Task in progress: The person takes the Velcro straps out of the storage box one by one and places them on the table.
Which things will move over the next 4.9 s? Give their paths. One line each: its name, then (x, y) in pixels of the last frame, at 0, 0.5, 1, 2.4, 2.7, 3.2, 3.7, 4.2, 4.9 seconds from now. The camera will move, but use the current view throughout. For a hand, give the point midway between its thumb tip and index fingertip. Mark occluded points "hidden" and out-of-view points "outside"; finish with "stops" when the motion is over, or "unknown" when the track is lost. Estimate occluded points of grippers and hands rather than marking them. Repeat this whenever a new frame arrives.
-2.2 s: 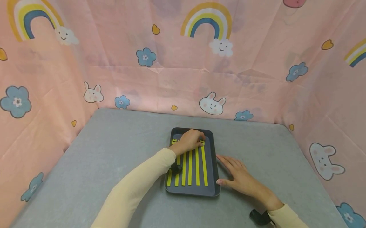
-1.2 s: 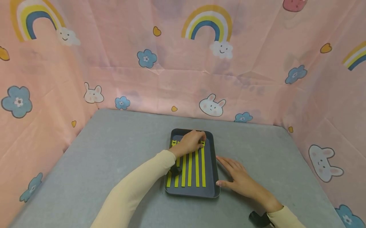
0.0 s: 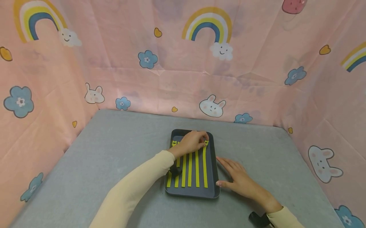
yellow Velcro strap: (205, 164) (205, 163) (205, 162) (208, 159) (206, 154) (201, 148) (183, 143) (168, 146) (159, 154)
left hand: (212, 142) (212, 141) (212, 139) (213, 134) (212, 131) (207, 123) (187, 119) (173, 121) (166, 130)

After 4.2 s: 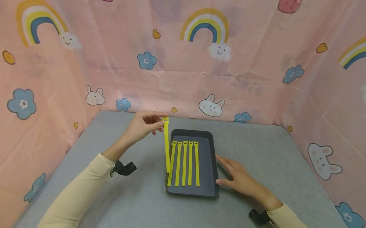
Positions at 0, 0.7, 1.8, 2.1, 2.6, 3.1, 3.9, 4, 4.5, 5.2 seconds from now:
yellow Velcro strap: (167, 145) (159, 153) (159, 159) (159, 159) (162, 160) stops
left hand: (172, 120) (166, 129) (168, 136) (169, 136) (171, 138) (172, 139) (171, 139) (171, 139) (171, 140) (174, 131)

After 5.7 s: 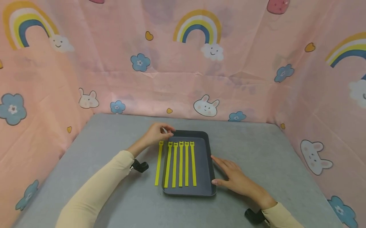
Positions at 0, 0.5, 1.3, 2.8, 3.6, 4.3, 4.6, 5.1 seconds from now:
left hand: (180, 133) (187, 136) (196, 139) (199, 142) (200, 144) stops

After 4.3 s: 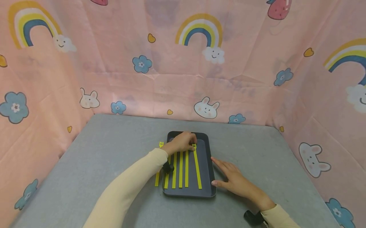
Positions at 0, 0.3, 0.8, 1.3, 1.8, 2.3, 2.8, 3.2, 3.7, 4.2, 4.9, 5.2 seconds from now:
yellow Velcro strap: (197, 167) (197, 166) (198, 167) (199, 166) (199, 165) (199, 162) (199, 158) (200, 155) (201, 146) (194, 138) (162, 142) (151, 150)
left hand: (201, 146) (201, 146) (202, 146) (202, 145) (203, 143) (204, 140) (204, 135) (204, 133) (205, 127) (197, 119) (163, 121) (153, 128)

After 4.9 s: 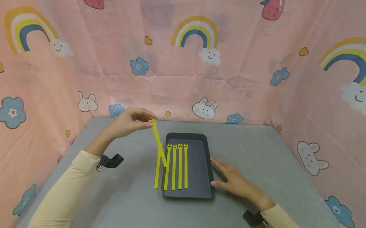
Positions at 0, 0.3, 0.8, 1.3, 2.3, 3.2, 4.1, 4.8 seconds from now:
yellow Velcro strap: (160, 143) (149, 151) (142, 165) (149, 167) (152, 166) stops
left hand: (160, 122) (151, 129) (150, 140) (155, 145) (162, 144) (161, 144) (162, 142) (167, 133)

